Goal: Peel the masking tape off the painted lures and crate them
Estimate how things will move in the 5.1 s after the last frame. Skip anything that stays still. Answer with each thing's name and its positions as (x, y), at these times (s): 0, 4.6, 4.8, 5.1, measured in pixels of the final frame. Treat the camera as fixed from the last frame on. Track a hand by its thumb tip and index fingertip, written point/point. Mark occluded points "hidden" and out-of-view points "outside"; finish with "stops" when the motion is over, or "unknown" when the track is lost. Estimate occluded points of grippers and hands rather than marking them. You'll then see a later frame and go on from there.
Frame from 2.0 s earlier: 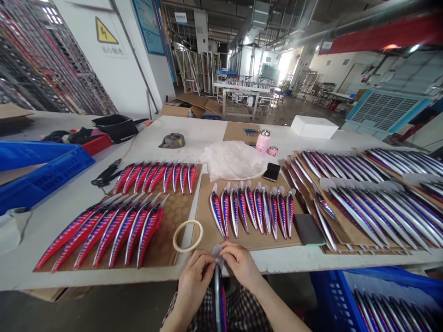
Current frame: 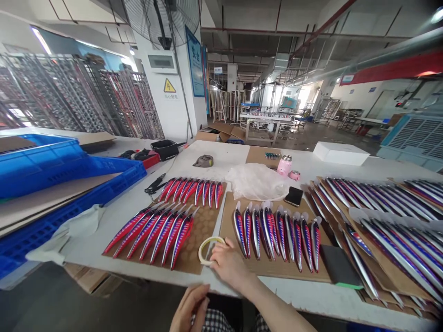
red and blue striped lure: (182, 237) hidden (233, 305) (237, 319)

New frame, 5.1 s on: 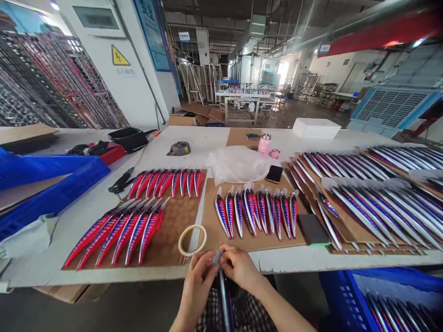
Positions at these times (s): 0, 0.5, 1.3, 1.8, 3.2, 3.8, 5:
roll of masking tape: (192, 240) (192, 240) (192, 240) (192, 240) (192, 240) (192, 240) (200, 267)
red and blue striped lure: (224, 295) (224, 295) (223, 294) (223, 292) (222, 292) (246, 241) hidden
left hand: (215, 264)/(216, 256) (215, 271)/(219, 254) (215, 264)/(218, 268) (215, 265)/(219, 265) (214, 266)/(218, 268) (207, 265)/(209, 258) (198, 274)/(198, 264)
right hand: (225, 266)/(221, 271) (225, 264)/(220, 268) (225, 264)/(219, 267) (225, 264)/(219, 268) (223, 279)/(218, 259) (250, 256)/(246, 230) (200, 281)/(198, 288)

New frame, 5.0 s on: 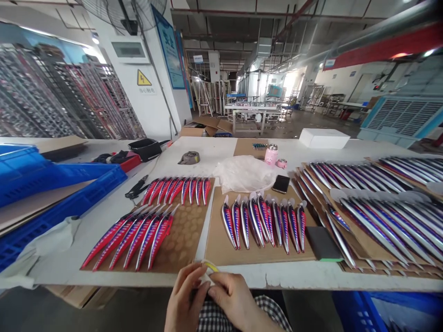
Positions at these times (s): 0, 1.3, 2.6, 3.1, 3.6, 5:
roll of masking tape: (207, 275) (217, 258) (189, 240) stops
red and blue striped lure: (160, 237) (160, 237) (222, 307) (228, 303) stops
left hand: (205, 282)/(206, 271) (185, 270)/(184, 281) unknown
right hand: (207, 289)/(205, 296) (212, 270)/(205, 277) (228, 268)/(221, 257) (234, 275)/(223, 252) (234, 273)/(228, 275) (233, 272)/(229, 276)

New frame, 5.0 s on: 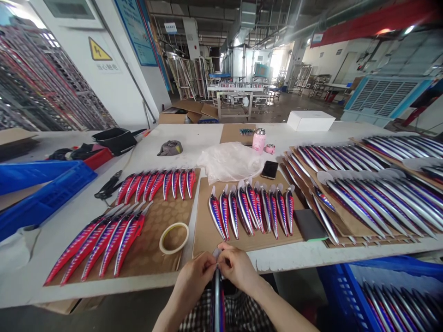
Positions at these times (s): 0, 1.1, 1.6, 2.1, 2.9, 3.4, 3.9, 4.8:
roll of masking tape: (174, 238) (174, 238) (174, 238) (174, 238) (174, 238) (170, 246) (210, 264) (213, 270)
red and blue striped lure: (217, 297) (217, 295) (217, 297) (215, 293) (204, 220) stops
left hand: (212, 267)/(213, 270) (212, 265)/(215, 270) (213, 264)/(215, 270) (216, 308)/(206, 274) (199, 255)/(202, 242) (157, 313)/(161, 295) (194, 279)/(196, 282) (195, 285)/(194, 298)
right hand: (223, 265)/(218, 269) (221, 267)/(219, 271) (221, 263)/(215, 269) (224, 260)/(217, 255) (220, 258)/(211, 254) (173, 257)/(171, 263) (207, 285)/(201, 281) (208, 276)/(205, 286)

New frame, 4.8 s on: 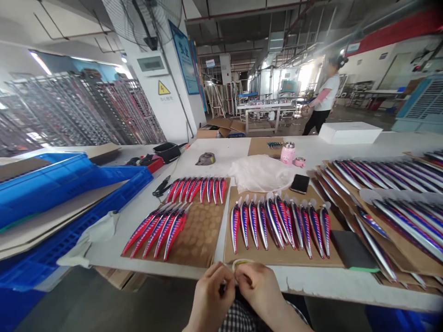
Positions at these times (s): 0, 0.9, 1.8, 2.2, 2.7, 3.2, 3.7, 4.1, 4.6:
roll of masking tape: (244, 272) (201, 241) stops
red and blue striped lure: (174, 231) (181, 227) (241, 305) (246, 307) (240, 309) (253, 311) (256, 308) stops
left hand: (230, 280)/(230, 291) (180, 235)/(175, 221) (236, 311)/(228, 276) (240, 273)/(250, 255) (241, 278)/(236, 250) (246, 266)/(236, 242) (244, 274)/(243, 273) (248, 277)/(248, 258) (249, 271)/(248, 278)
right hand: (240, 276)/(238, 284) (242, 271)/(227, 262) (248, 270)/(233, 261) (251, 272)/(237, 262) (253, 282)/(243, 277) (251, 269)/(245, 265) (255, 272)/(252, 278) stops

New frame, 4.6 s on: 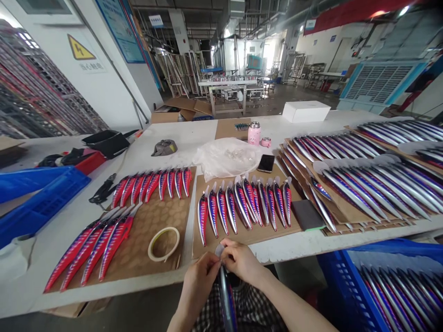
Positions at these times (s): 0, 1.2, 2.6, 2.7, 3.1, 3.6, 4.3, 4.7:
red and blue striped lure: (226, 295) (226, 295) (225, 298) (225, 298) (226, 296) (215, 260) (221, 210) (221, 210)
left hand: (218, 261)/(218, 268) (217, 265)/(221, 267) (215, 264)/(217, 269) (215, 264)/(217, 268) (215, 270)/(213, 256) (217, 269)/(206, 245) (201, 259)/(204, 246) unknown
right hand: (226, 259)/(223, 266) (227, 262)/(215, 249) (221, 258)/(218, 266) (221, 258)/(219, 266) (222, 260)/(219, 266) (241, 255)/(236, 240) (221, 274)/(206, 274) (170, 255)/(170, 260)

